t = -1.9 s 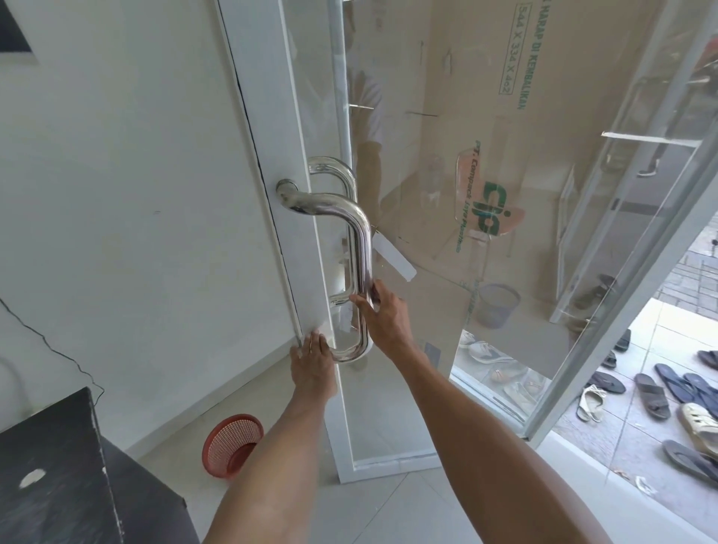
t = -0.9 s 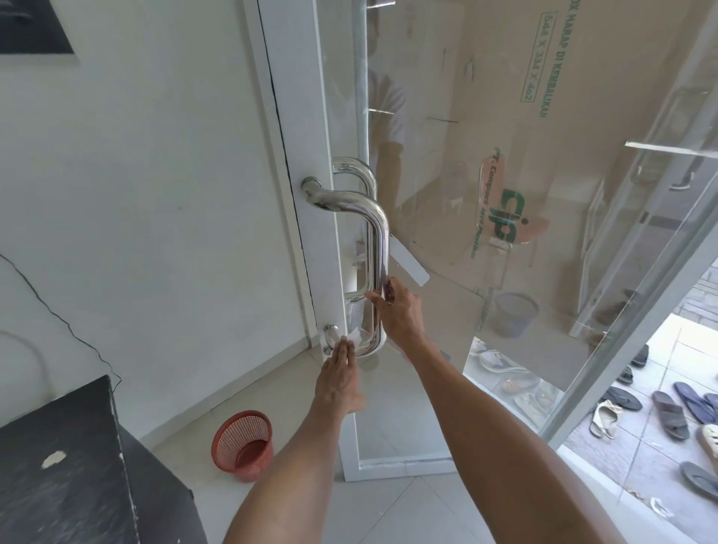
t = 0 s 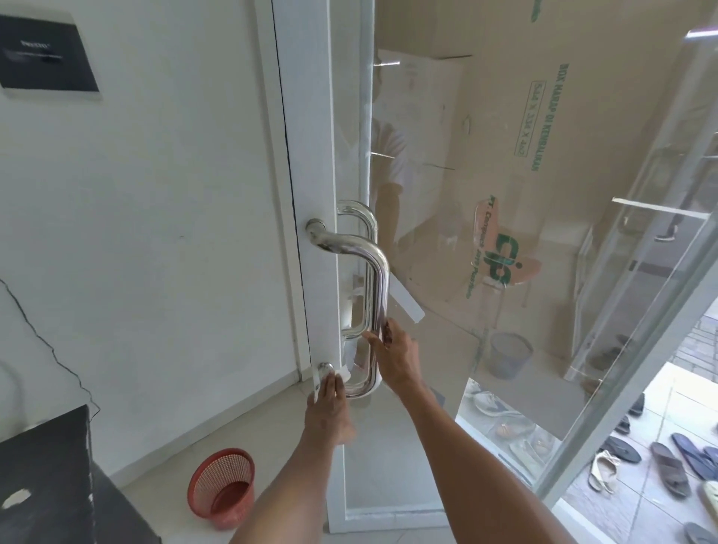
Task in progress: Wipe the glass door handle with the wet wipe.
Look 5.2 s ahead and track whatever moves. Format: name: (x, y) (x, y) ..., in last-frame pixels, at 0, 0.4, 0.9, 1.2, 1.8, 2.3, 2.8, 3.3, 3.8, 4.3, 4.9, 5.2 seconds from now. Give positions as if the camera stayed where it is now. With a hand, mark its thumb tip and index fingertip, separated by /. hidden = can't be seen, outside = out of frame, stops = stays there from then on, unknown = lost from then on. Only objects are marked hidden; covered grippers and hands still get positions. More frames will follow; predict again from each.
left hand: (342, 418)/(334, 370) (350, 429)/(341, 375) (346, 425)/(337, 374) (342, 422)/(336, 372) (341, 425)/(336, 372) (350, 429)/(336, 372) (333, 427)/(330, 369) (315, 421)/(328, 370) (316, 386)/(305, 341) (317, 386)/(303, 342) (317, 382)/(303, 340) (323, 388)/(305, 348)
right hand: (367, 330)/(378, 338) (367, 333)/(378, 340) (366, 333)/(376, 335) (370, 334)/(383, 330) (392, 360)/(368, 334) (356, 421)/(357, 379) (346, 433)/(353, 381) (324, 441)/(331, 379) (345, 425)/(344, 383) (328, 420)/(327, 382) (331, 414)/(331, 365) (361, 435)/(344, 400)

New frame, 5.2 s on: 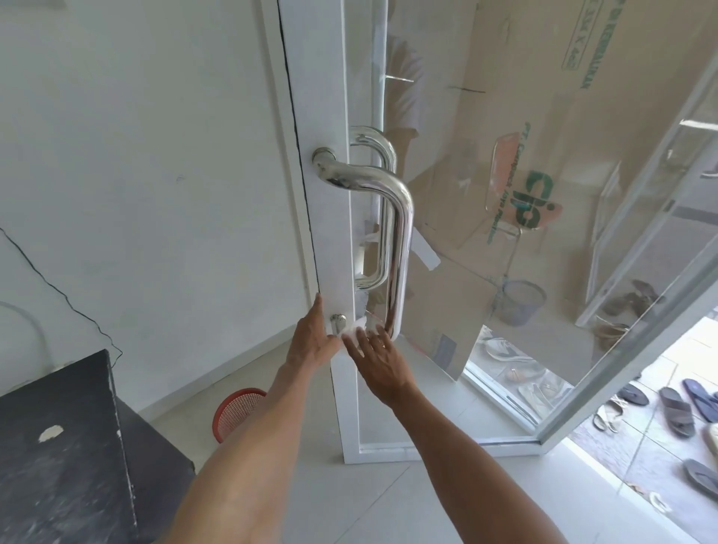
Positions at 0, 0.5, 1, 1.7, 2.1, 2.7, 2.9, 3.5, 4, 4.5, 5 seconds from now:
white wet wipe: (353, 331) (374, 335) (368, 337) (373, 331) (354, 336) (353, 332) (351, 325) (350, 327) (349, 329) (334, 335) (336, 332)
left hand: (336, 336)/(316, 295) (356, 361)/(361, 348) (362, 369)/(363, 336) (356, 325)/(391, 331) (324, 330)/(346, 337) (325, 324)/(353, 336) (326, 307)/(344, 317) (306, 319)/(340, 326) (315, 326)/(343, 338) (342, 336)/(341, 343) (353, 328)/(337, 329)
right hand: (376, 382)/(358, 349) (386, 372)/(382, 340) (396, 334)/(413, 308) (386, 280)/(398, 284) (388, 283)/(400, 280) (384, 285)/(398, 286) (388, 283)/(402, 286) (389, 286)/(401, 290) stops

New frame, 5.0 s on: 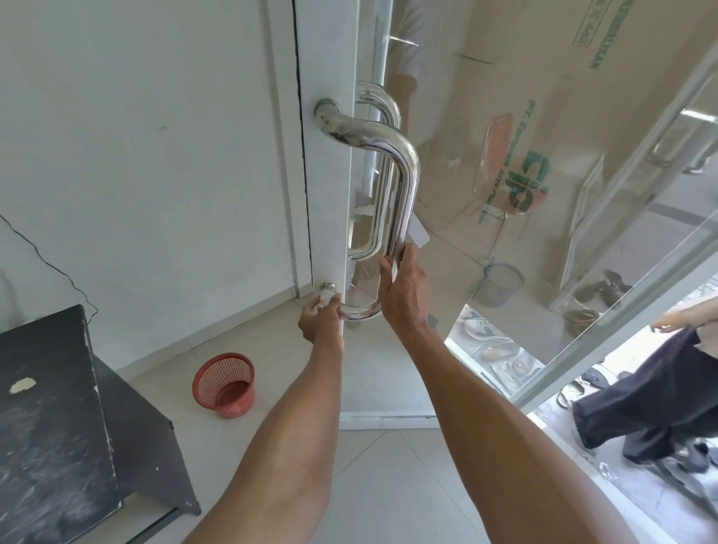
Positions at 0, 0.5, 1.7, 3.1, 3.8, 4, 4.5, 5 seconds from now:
white wet wipe: (326, 297) (339, 304) (381, 280) (391, 222) (403, 239) (397, 276) (421, 205) (325, 99)
left hand: (344, 295)/(328, 295) (361, 311)/(336, 309) (379, 286)/(390, 293) (389, 216)/(382, 213) (340, 247)/(328, 246) (328, 251)/(300, 227) (338, 219)/(314, 185) (319, 187)/(308, 178)
right hand: (383, 254)/(395, 259) (383, 252)/(397, 256) (394, 309)/(399, 304) (407, 234)/(405, 232) (378, 252)/(391, 239) (368, 289)/(384, 279) (361, 251)/(412, 210) (294, 163)/(322, 101)

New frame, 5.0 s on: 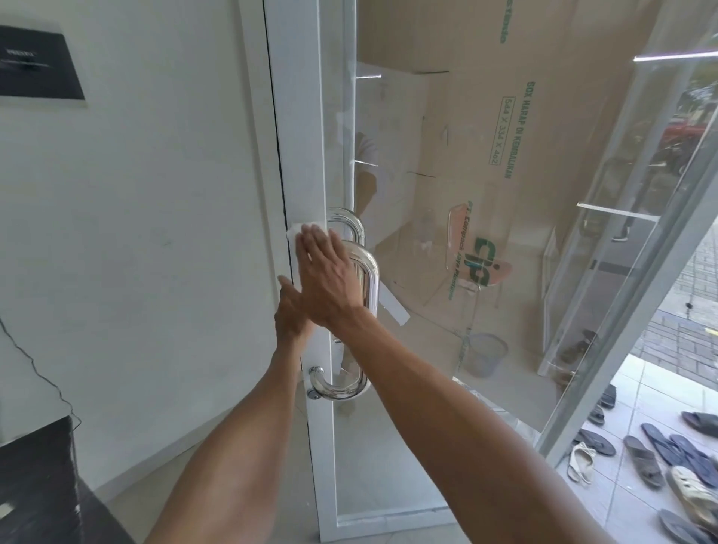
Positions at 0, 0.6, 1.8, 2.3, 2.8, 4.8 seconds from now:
white wet wipe: (304, 231) (359, 272) (357, 370) (366, 324) (382, 350) (384, 278)
left hand: (303, 288)/(294, 281) (322, 310)/(299, 289) stops
right hand: (283, 275)/(302, 232) (358, 305)/(354, 276) (369, 406)/(358, 373) (366, 370)/(362, 335) (338, 385)/(371, 343) (365, 337)/(375, 285)

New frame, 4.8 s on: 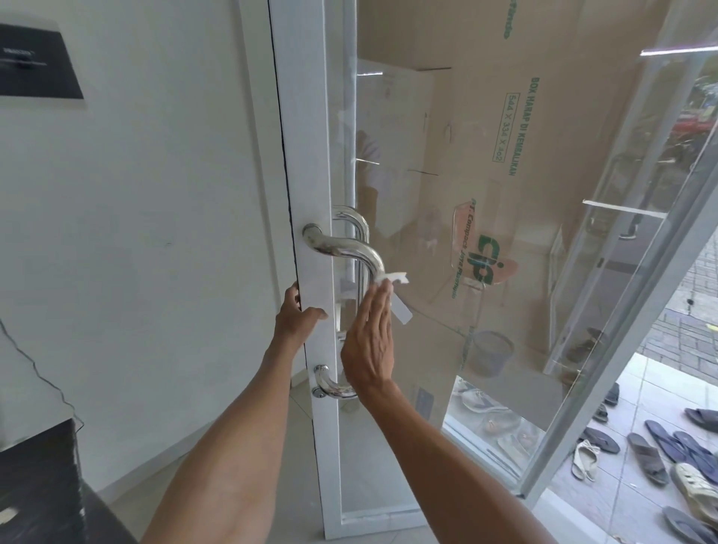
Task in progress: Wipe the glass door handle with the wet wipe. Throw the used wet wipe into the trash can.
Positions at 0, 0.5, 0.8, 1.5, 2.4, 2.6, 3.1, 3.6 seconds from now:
white wet wipe: (392, 278) (382, 340) (381, 362) (275, 381) (180, 399) (189, 415) (201, 477) (211, 505)
left hand: (325, 313)/(304, 286) (327, 312)/(304, 283) (325, 313)/(303, 281) (278, 351)/(272, 344) (181, 404)/(185, 407) (191, 420)/(195, 420) (203, 477)/(205, 477) (203, 487)/(204, 496)
right hand: (372, 338)/(382, 286) (377, 362)/(377, 340) (381, 387)/(372, 372) (277, 376)/(275, 362) (178, 401)/(175, 397) (191, 419)/(186, 414) (210, 482)/(206, 467) (215, 500)/(211, 489)

